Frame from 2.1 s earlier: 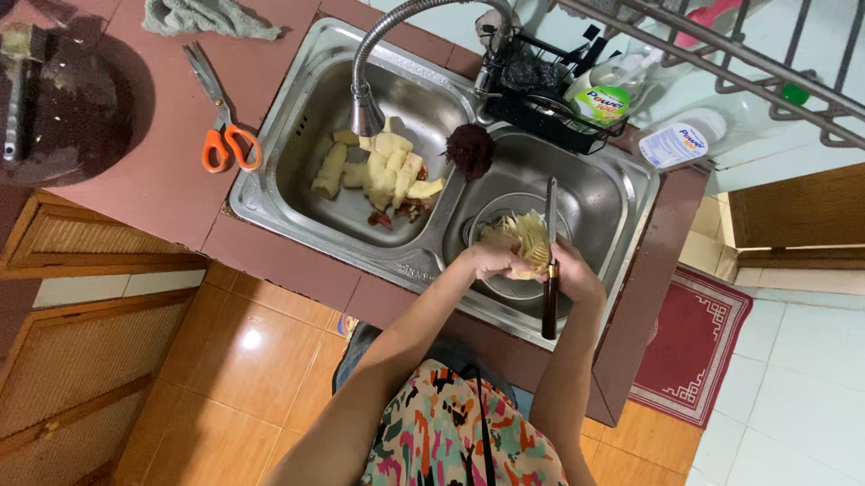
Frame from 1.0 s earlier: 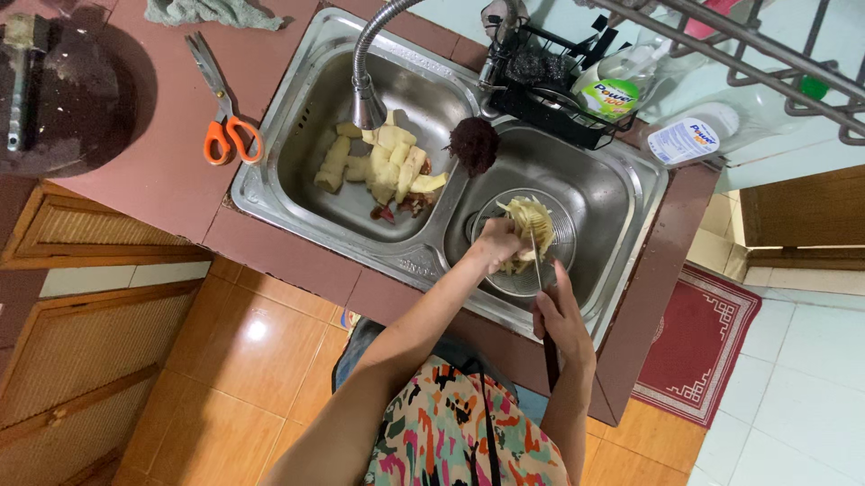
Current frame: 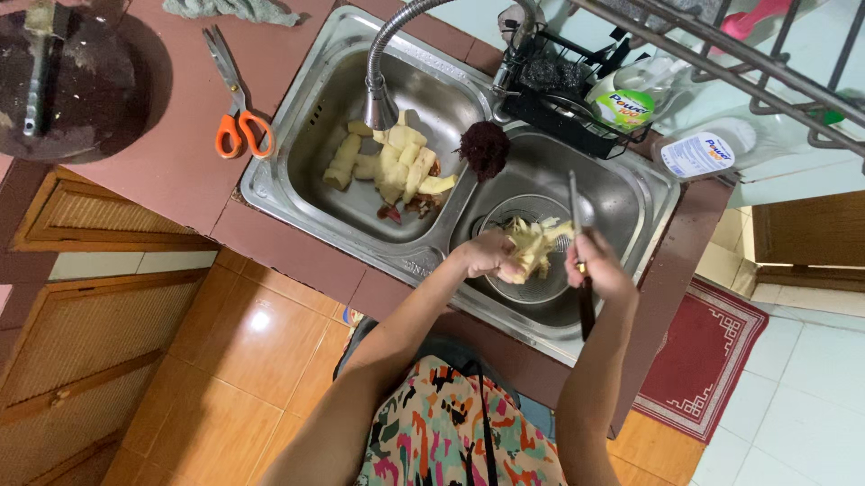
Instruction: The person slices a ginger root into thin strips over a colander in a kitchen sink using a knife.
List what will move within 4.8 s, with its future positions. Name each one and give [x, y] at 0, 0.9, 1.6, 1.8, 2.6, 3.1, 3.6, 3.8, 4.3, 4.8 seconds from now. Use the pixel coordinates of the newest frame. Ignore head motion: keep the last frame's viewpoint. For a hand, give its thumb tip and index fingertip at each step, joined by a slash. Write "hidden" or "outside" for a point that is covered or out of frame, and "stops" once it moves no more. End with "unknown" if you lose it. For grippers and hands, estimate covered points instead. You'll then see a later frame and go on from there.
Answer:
knife with dark wooden handle: [580, 254] [556, 307] [543, 292] [548, 291] [567, 249] [547, 310] [538, 302] [536, 283] [549, 268] [566, 255]
peeled ginger piece: [530, 248] [532, 225] [526, 234] [535, 241] [533, 261] [528, 233] [539, 237] [534, 241] [539, 253] [522, 247]
left hand: [519, 271]/[521, 262] [536, 239]/[536, 228] [530, 242]/[535, 233] [535, 247]/[535, 243] [526, 284]/[534, 277] [529, 246]/[531, 227] [527, 244]/[536, 240] [532, 247]/[538, 245] [533, 261]/[541, 257] [517, 266]/[524, 263]
right hand: [576, 236]/[567, 243] [550, 291]/[564, 254] [540, 281]/[556, 244] [546, 277]/[559, 240] [555, 226]/[545, 232] [544, 292]/[547, 264] [537, 291]/[552, 258] [536, 275]/[554, 243] [549, 255]/[544, 239] [555, 232]/[548, 244]

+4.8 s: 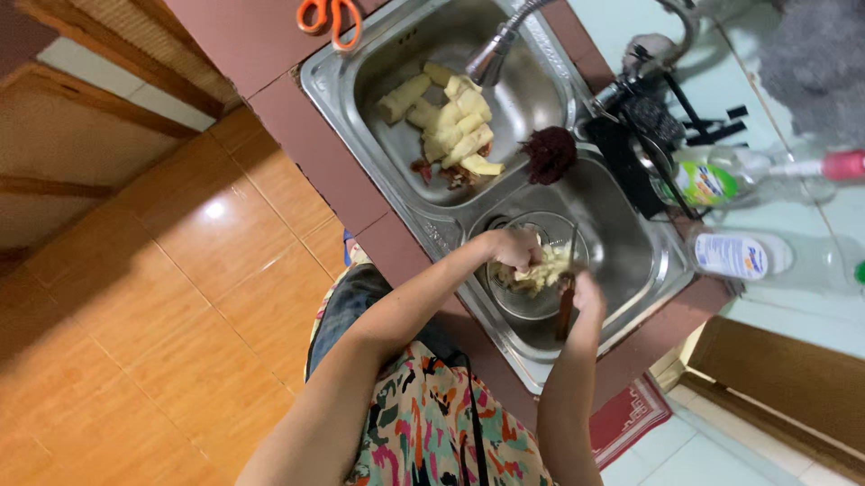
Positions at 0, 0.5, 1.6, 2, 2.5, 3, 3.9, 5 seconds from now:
knife with dark wooden handle: [569, 281] [559, 283] [547, 283] [553, 320] [569, 300] [549, 309] [605, 279] [552, 318]
long peeled ginger piece: [401, 99] [401, 99] [541, 182] [578, 233] [578, 236] [572, 241] [568, 257] [568, 228]
left hand: [524, 272]/[531, 271] [526, 185]/[525, 181] [541, 178]/[542, 185] [576, 214]/[575, 232] [575, 224]/[569, 237] [562, 231]/[561, 247] [543, 269]/[541, 262] [544, 253]/[554, 248]
right hand: [569, 255]/[557, 264] [559, 267]/[554, 280] [555, 264]/[554, 242] [561, 306]/[583, 286] [583, 277]/[591, 256] [561, 292]/[576, 278] [624, 261]/[599, 267] [552, 306]/[570, 280]

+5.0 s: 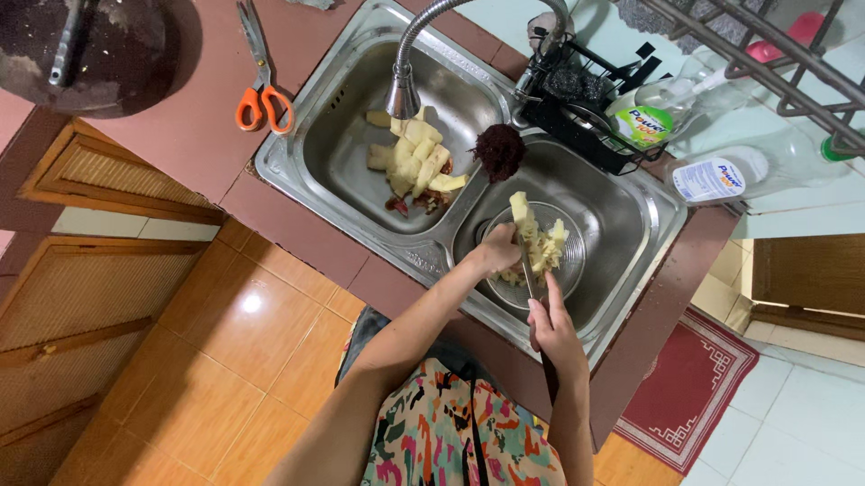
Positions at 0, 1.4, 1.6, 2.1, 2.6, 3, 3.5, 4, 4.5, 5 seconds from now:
knife with dark wooden handle: [538, 313] [553, 298] [562, 310] [548, 317] [540, 289] [546, 292] [566, 263] [540, 310] [540, 298] [544, 310]
long peeled ginger piece: [524, 224] [534, 249] [524, 225] [528, 230] [525, 241] [527, 251] [522, 257] [530, 223] [531, 235] [525, 241]
left hand: [519, 252]/[527, 245] [536, 271]/[543, 266] [533, 257]/[538, 240] [534, 255]/[540, 240] [532, 263]/[530, 251] [530, 268]/[534, 267] [519, 274]/[530, 270] [535, 250]/[535, 236] [532, 256]/[536, 246] [524, 261]/[527, 253]
right hand: [532, 302]/[545, 271] [551, 250]/[546, 247] [562, 281]/[570, 258] [545, 304]/[559, 272] [538, 262]/[544, 239] [544, 268]/[538, 258] [570, 242]/[556, 254] [541, 303]/[553, 267] [540, 285]/[552, 248] [538, 291]/[553, 260]

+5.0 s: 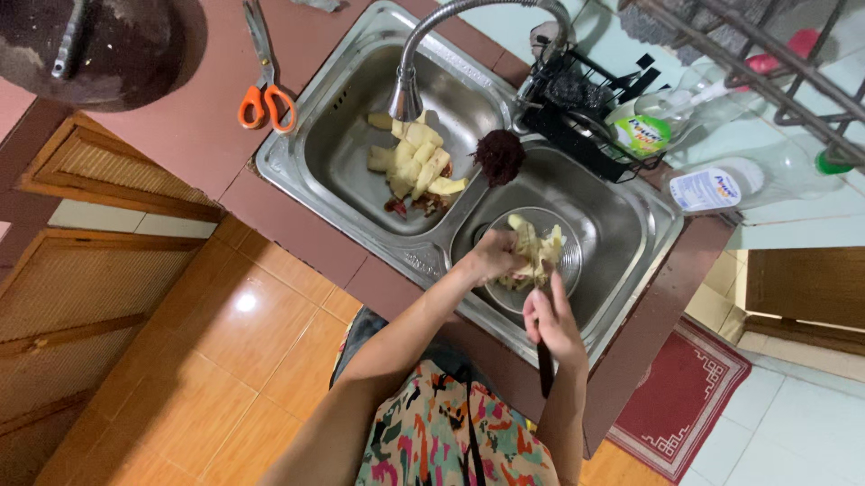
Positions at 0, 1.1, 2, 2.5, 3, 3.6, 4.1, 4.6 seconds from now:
knife with dark wooden handle: [542, 313] [540, 304] [564, 271] [557, 320] [551, 319] [547, 299] [552, 284] [565, 256]
long peeled ginger piece: [524, 244] [522, 244] [539, 270] [541, 228] [536, 230] [531, 248] [535, 253] [535, 266]
left hand: [522, 264]/[526, 256] [525, 264]/[528, 256] [529, 285]/[546, 275] [540, 256]/[542, 231] [535, 249]/[538, 232] [531, 260]/[536, 254] [531, 264]/[543, 260] [520, 287]/[536, 278]
right hand: [536, 294]/[551, 264] [540, 295]/[541, 258] [561, 244]/[555, 258] [555, 303]/[561, 266] [552, 307]/[552, 267] [544, 288]/[540, 258] [555, 269]/[544, 248] [574, 232]/[564, 239]

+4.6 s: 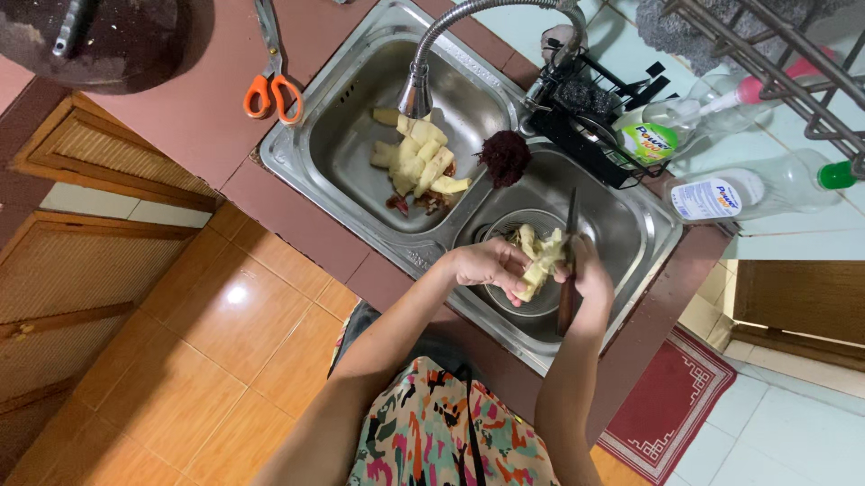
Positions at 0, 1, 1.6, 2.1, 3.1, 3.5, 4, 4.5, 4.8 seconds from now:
knife with dark wooden handle: [568, 259] [549, 320] [550, 304] [552, 273] [683, 275] [576, 293] [606, 291] [639, 336] [647, 340]
long peeled ginger piece: [539, 267] [548, 244] [547, 246] [540, 255] [664, 255] [630, 271] [574, 296] [590, 387] [606, 481]
left hand: [523, 288]/[540, 279] [536, 260]/[550, 250] [538, 259]/[551, 247] [535, 273]/[542, 266] [482, 275]/[496, 272] [518, 275]/[530, 248] [570, 316]/[596, 291] [593, 412]/[609, 413] [593, 432]/[606, 433]
right hand: [578, 236]/[567, 242] [548, 322]/[566, 284] [548, 299]/[563, 261] [549, 255]/[549, 250] [711, 264]/[678, 261] [575, 280]/[578, 254] [575, 303]/[572, 287] [614, 331]/[630, 294] [623, 332]/[644, 302]

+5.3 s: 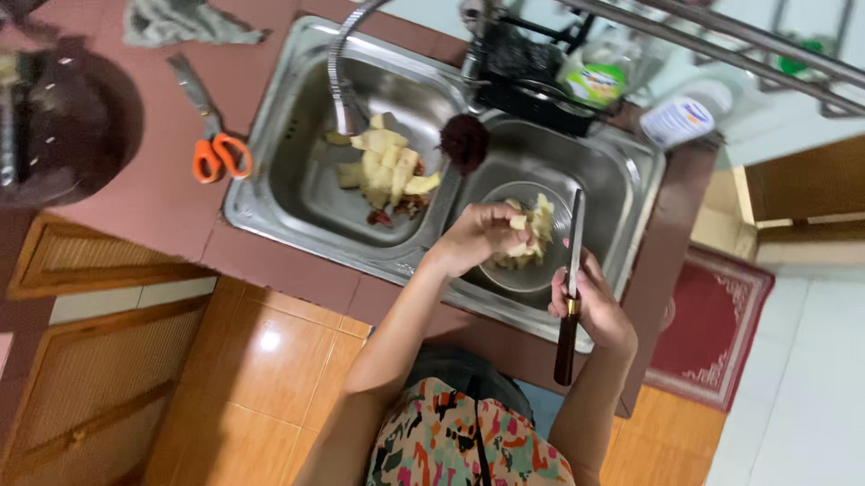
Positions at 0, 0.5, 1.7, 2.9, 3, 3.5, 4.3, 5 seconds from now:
knife with dark wooden handle: [572, 283] [465, 260] [540, 317] [549, 261] [538, 246] [471, 208] [426, 224] [415, 209]
partly cut ginger strip: hidden hidden [521, 247] [504, 212] [488, 207] [434, 203] [352, 195] [393, 204]
left hand: [525, 241]/[529, 232] [439, 225]/[434, 212] [512, 259]/[512, 247] [512, 238]/[521, 216] [504, 234]/[509, 211] [432, 214]/[429, 183] [393, 177]/[395, 170] [413, 174]/[424, 177]
right hand: [577, 269]/[564, 242] [454, 248]/[442, 214] [551, 286]/[543, 280] [546, 240]/[532, 239] [520, 232]/[512, 237] [451, 204]/[454, 214] [419, 228]/[433, 188] [407, 204]/[407, 169]

